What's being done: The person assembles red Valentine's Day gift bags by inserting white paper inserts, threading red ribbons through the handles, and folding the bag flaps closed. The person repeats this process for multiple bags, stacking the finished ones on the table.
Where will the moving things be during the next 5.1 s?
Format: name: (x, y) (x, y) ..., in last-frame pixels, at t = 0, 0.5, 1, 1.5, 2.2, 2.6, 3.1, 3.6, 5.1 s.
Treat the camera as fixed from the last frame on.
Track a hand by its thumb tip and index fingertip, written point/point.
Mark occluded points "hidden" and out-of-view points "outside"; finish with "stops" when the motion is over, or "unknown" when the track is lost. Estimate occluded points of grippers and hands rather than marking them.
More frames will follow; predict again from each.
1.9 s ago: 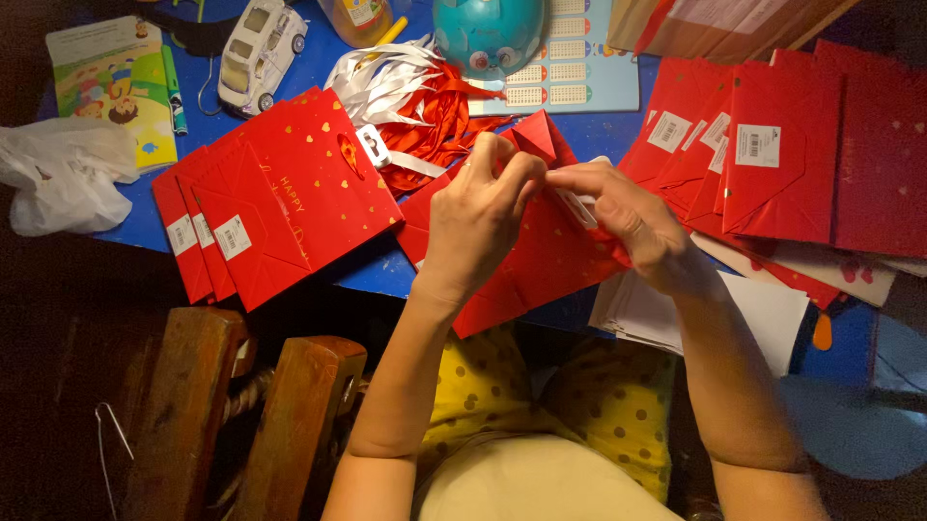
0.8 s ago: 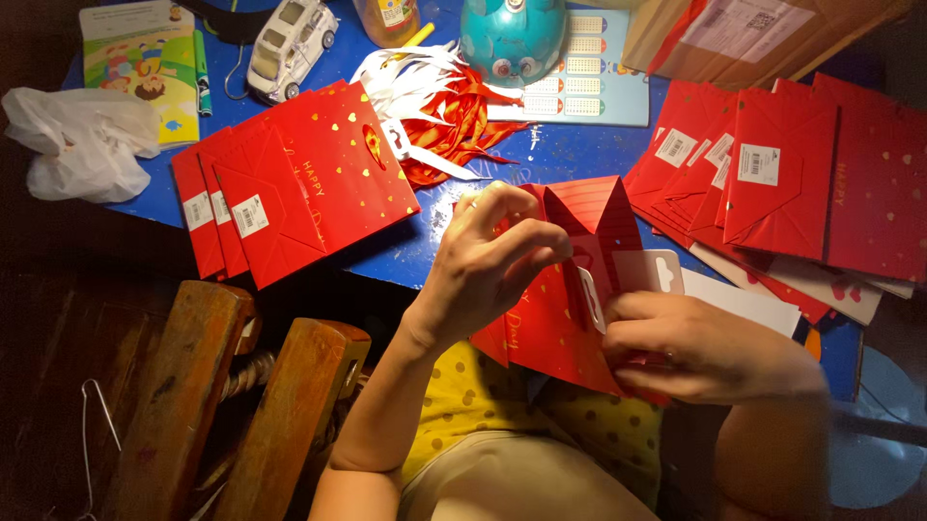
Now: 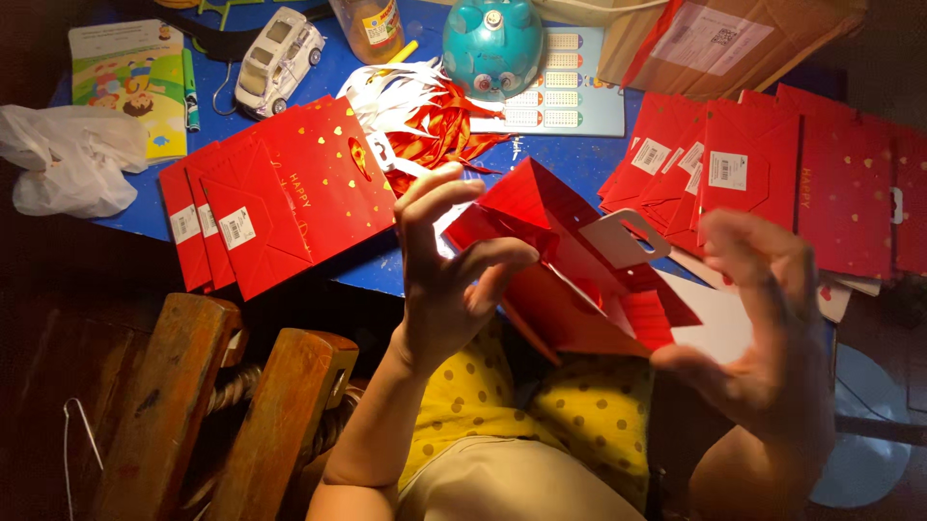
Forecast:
red Valentine's gift bag: (565, 268) (509, 241) (508, 237) (508, 237) (508, 237) (508, 237) (508, 237) (508, 237) (518, 255)
red ribbon: hidden hidden hidden (461, 162) (545, 251) (554, 289) (584, 326) (618, 396) (536, 341)
left hand: (533, 259)/(524, 255) (381, 290)/(411, 254) (461, 166)/(467, 149) (496, 170)/(491, 161) (588, 282)/(593, 260) (587, 304)/(589, 282) (597, 336)/(603, 309) (613, 409)/(625, 390) (531, 319)/(539, 299)
right hand: (648, 349)/(717, 234) (609, 280)/(583, 253) (590, 255)/(563, 247) (558, 255)/(545, 243) (596, 284)/(591, 271) (640, 312)/(636, 301) (688, 346)/(658, 312) (743, 382)/(737, 367) (556, 337)/(565, 322)

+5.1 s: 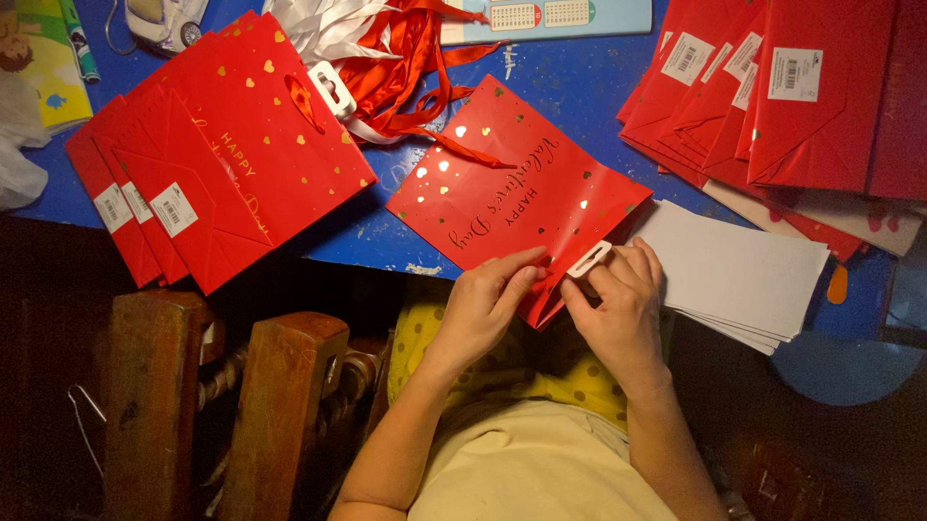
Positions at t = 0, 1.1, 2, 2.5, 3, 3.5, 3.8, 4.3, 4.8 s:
red ribbon: (542, 289) (495, 249) (499, 253) (515, 275) (567, 262) (568, 255) (573, 249) (647, 233) (618, 245)
left hand: (536, 268)/(543, 243) (416, 223)/(421, 218) (424, 206)/(435, 198) (508, 185)/(516, 158) (579, 218)/(568, 209) (594, 218)/(579, 202) (590, 197)/(581, 198) (582, 210)/(571, 215) (553, 269)/(546, 257)
right hand: (563, 282)/(573, 265) (576, 274)/(588, 268) (547, 275)/(545, 263) (561, 296)/(570, 271) (598, 278)/(608, 253) (601, 248)/(610, 231) (609, 237)/(621, 234) (723, 243)/(730, 254) (677, 280)/(661, 281)

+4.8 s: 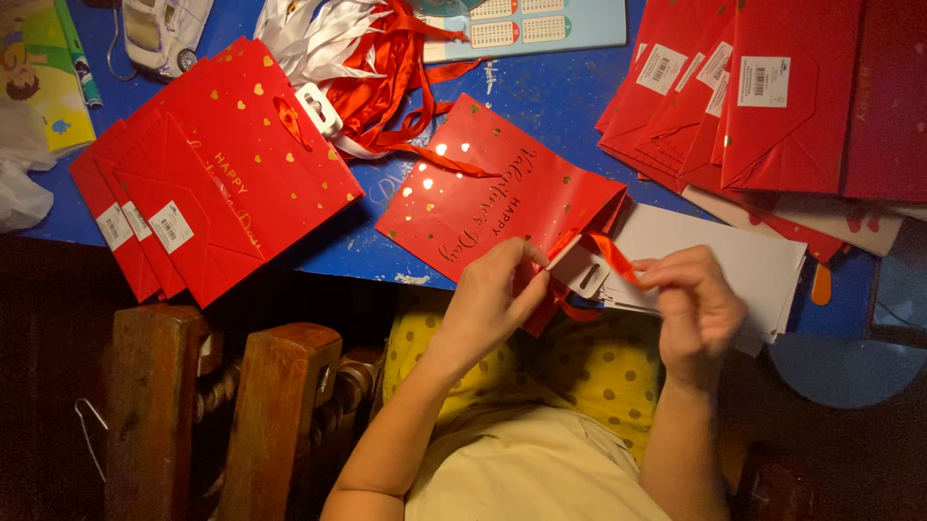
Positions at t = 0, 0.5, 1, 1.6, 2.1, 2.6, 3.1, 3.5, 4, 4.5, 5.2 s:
red Valentine's gift bag: (500, 207) (499, 205) (480, 200) (526, 244) (537, 190) (546, 198) (558, 203) stops
red ribbon: (605, 250) (548, 252) (507, 239) hidden hidden hidden hidden hidden hidden hidden hidden
left hand: (544, 276)/(537, 264) (525, 290)/(522, 281) (482, 270)/(479, 267) (437, 310)/(421, 297) (502, 240)/(499, 199) (532, 236)/(512, 193) (550, 243)/(528, 198) (549, 240)/(528, 195) (518, 248)/(509, 226) (530, 253)/(536, 229) (530, 251)/(534, 217)
right hand: (664, 283)/(648, 285) (550, 301)/(557, 296) (601, 286)/(596, 266) (618, 274)/(610, 224) (637, 255)/(681, 203) (568, 115)/(565, 114) (500, 3)/outside outside/(502, 3) (564, 134)/(560, 148) (597, 181)/(577, 205) (585, 185)/(567, 203)

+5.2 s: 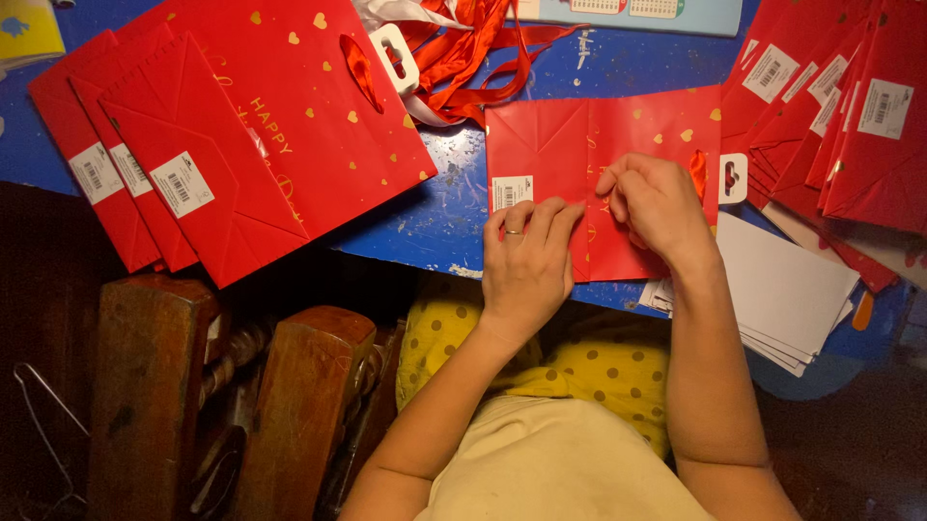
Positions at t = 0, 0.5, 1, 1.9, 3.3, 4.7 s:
red Valentine's gift bag: (601, 188) (602, 189) (606, 190) (614, 186) (385, 92) (256, 102)
left hand: (565, 241)/(577, 207) (573, 235)/(578, 184) (569, 235)/(584, 191) (543, 215)/(556, 164) (583, 272)/(609, 257) (601, 233)/(620, 201)
right hand: (627, 176)/(604, 193) (617, 173)/(600, 190) (622, 171)/(609, 174) (677, 215)/(672, 201) (557, 139)/(563, 98) (635, 225)/(643, 193)

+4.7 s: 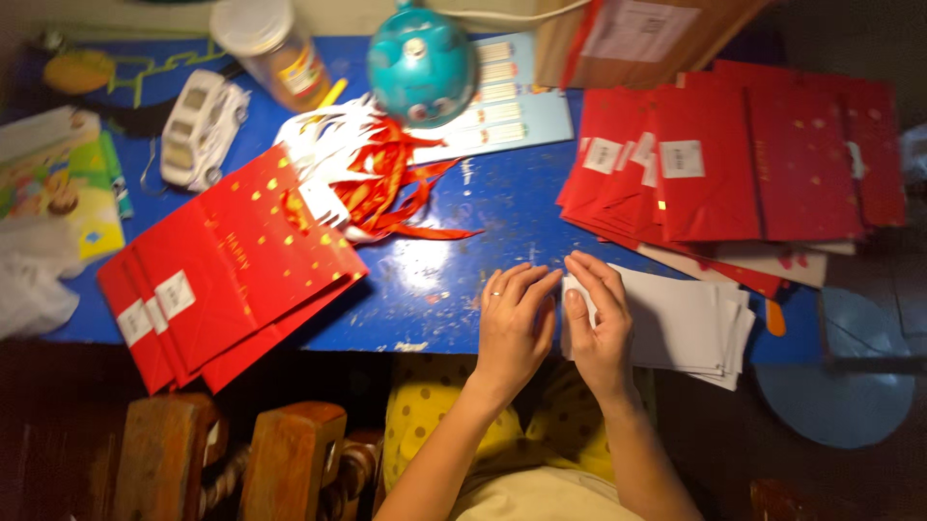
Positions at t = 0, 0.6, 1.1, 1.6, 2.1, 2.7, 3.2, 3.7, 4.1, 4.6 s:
red Valentine's gift bag: (756, 162) (756, 162) (727, 157) (693, 168) (589, 229) (537, 239) (533, 239) (534, 237) (523, 247) (493, 271)
left hand: (549, 303)/(553, 272) (633, 280)/(661, 230) (662, 253)/(692, 207) (629, 239)/(638, 225) (549, 306)/(560, 278) (597, 281)/(592, 223) (602, 296)/(591, 222) (579, 265)/(583, 223) (540, 302)/(547, 293) (502, 318)/(514, 294)
right hand: (571, 289)/(569, 262) (653, 279)/(665, 249) (686, 279)/(713, 249) (715, 258)/(770, 235) (646, 279)/(672, 247) (606, 283)/(616, 259) (607, 285)/(603, 272) (605, 259)/(591, 254) (528, 294)/(529, 268) (473, 278)/(476, 256)

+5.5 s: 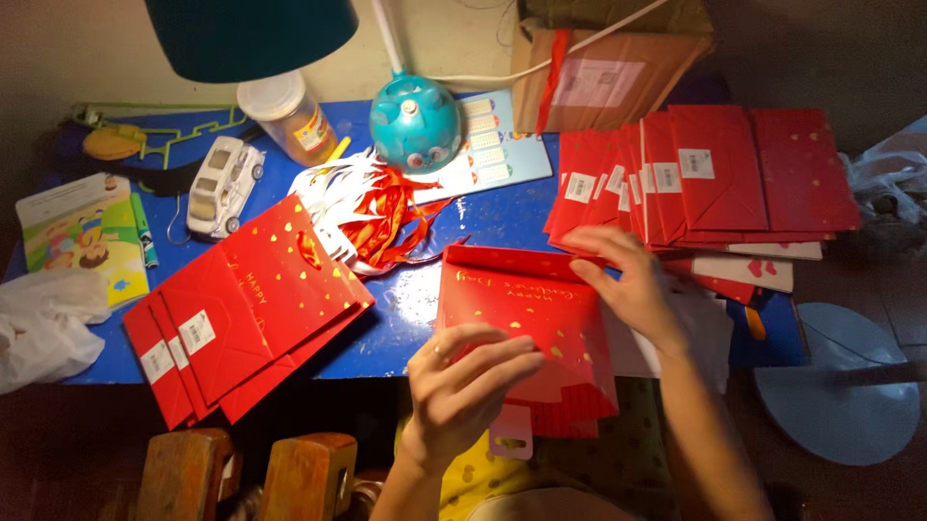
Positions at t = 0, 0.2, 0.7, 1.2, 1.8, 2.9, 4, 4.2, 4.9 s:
red Valentine's gift bag: (524, 333) (505, 318) (489, 285) (483, 291) (485, 278) (500, 304) (491, 285) (484, 270) (501, 291)
left hand: (515, 371)/(531, 351) (506, 391)/(512, 366) (473, 369)/(474, 359) (427, 348)/(408, 354) (409, 280)/(389, 252) (472, 268)/(465, 265) (468, 383)/(455, 326) (447, 362)/(444, 318) (420, 267)/(416, 252)
right hand: (574, 262)/(571, 241) (561, 251)/(560, 248) (564, 228)/(540, 228) (576, 216)/(552, 222) (582, 222)/(553, 219) (509, 207)/(515, 208) (578, 326)/(572, 296) (548, 366)/(553, 292) (603, 345)/(610, 286)

